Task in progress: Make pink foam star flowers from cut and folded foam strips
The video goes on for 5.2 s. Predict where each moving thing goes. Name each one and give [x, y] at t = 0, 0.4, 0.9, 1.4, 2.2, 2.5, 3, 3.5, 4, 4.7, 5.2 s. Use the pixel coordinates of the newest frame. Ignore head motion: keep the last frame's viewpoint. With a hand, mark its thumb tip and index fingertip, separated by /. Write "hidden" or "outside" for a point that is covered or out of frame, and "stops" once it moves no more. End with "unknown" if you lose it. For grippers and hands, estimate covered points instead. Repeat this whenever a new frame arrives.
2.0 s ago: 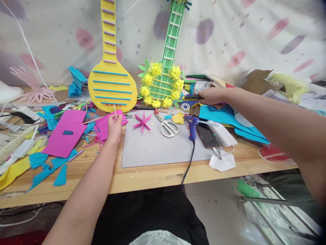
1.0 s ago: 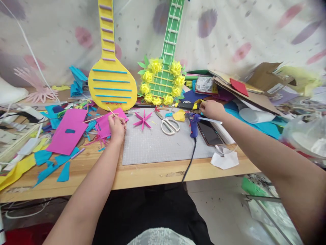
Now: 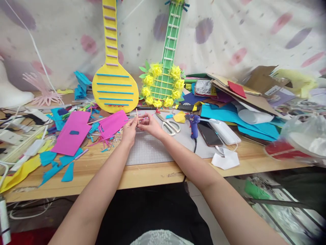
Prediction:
short thin wooden stick: [137, 116] [148, 113] [150, 118] [144, 124] [145, 123] [145, 123] [149, 118] [146, 122] [145, 120] stops
left hand: [138, 117]/[140, 120] [122, 113]/[125, 121] [138, 121]/[137, 117] [142, 128]/[141, 119] [141, 130]/[144, 120] [143, 128]/[144, 119] [126, 115]/[126, 119] [146, 123]/[144, 124] [141, 120]/[142, 120] stops
right hand: [137, 126]/[141, 119] [151, 115]/[151, 122] [152, 117]/[153, 123] [146, 125]/[145, 125] [148, 123]/[147, 124] [147, 122]/[148, 124] [151, 116]/[151, 121] [148, 120]/[150, 126] [148, 119]/[150, 123] [146, 119]/[148, 125] [145, 121]/[148, 125]

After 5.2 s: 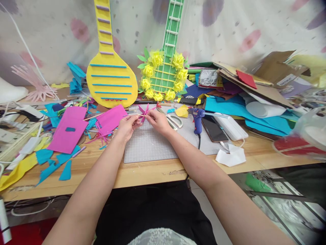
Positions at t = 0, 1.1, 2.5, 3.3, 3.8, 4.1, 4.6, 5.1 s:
short thin wooden stick: [142, 116] [143, 118] [149, 113] [145, 114] [146, 115] [145, 116] [143, 117] [143, 118]
left hand: [139, 115]/[139, 117] [144, 120]/[140, 118] [143, 120]/[143, 116] [142, 123]/[143, 114] [142, 122]/[143, 114] [142, 122]/[143, 114] [142, 122]/[144, 118] [142, 123]/[146, 118]
right hand: [144, 116]/[147, 120] [145, 117]/[147, 122] [155, 114]/[152, 113] [151, 115]/[149, 116] [151, 116]/[149, 117] [150, 117]/[148, 117] [147, 117]/[149, 120] [148, 120]/[144, 119]

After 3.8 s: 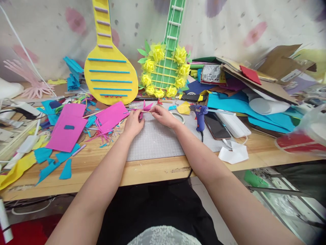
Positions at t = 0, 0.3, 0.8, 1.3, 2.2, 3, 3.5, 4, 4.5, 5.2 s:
right hand: [153, 113]/[150, 114] [151, 114]/[149, 114] [148, 114]/[150, 117] [150, 117]/[145, 116] [149, 119]/[146, 113] [150, 119]/[146, 114] [151, 117]/[146, 113] stops

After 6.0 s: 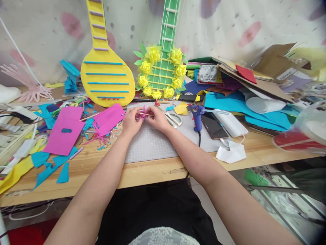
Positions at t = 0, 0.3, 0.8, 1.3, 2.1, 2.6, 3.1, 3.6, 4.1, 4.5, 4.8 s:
left hand: [139, 118]/[143, 109] [139, 122]/[142, 111] [144, 120]/[141, 111] [146, 120]/[142, 112] [144, 117]/[145, 117] [143, 118]/[144, 119] [144, 118]/[144, 120] [145, 119]/[145, 120] [143, 118]/[144, 117] [142, 118]/[142, 118] [141, 117]/[141, 116]

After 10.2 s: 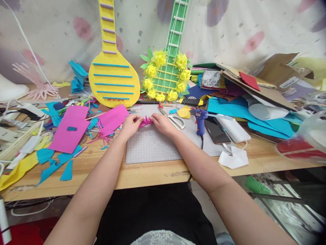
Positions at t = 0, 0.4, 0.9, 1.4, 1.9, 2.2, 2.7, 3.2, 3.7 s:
pink foam star flower: [146, 122] [145, 120] [145, 112] stops
left hand: [143, 118]/[142, 122] [140, 114]/[139, 117] [148, 116]/[152, 116] [144, 116]/[146, 116] stops
right hand: [150, 118]/[151, 123] [149, 118]/[150, 121] [153, 111]/[153, 115] [149, 114]/[148, 117] stops

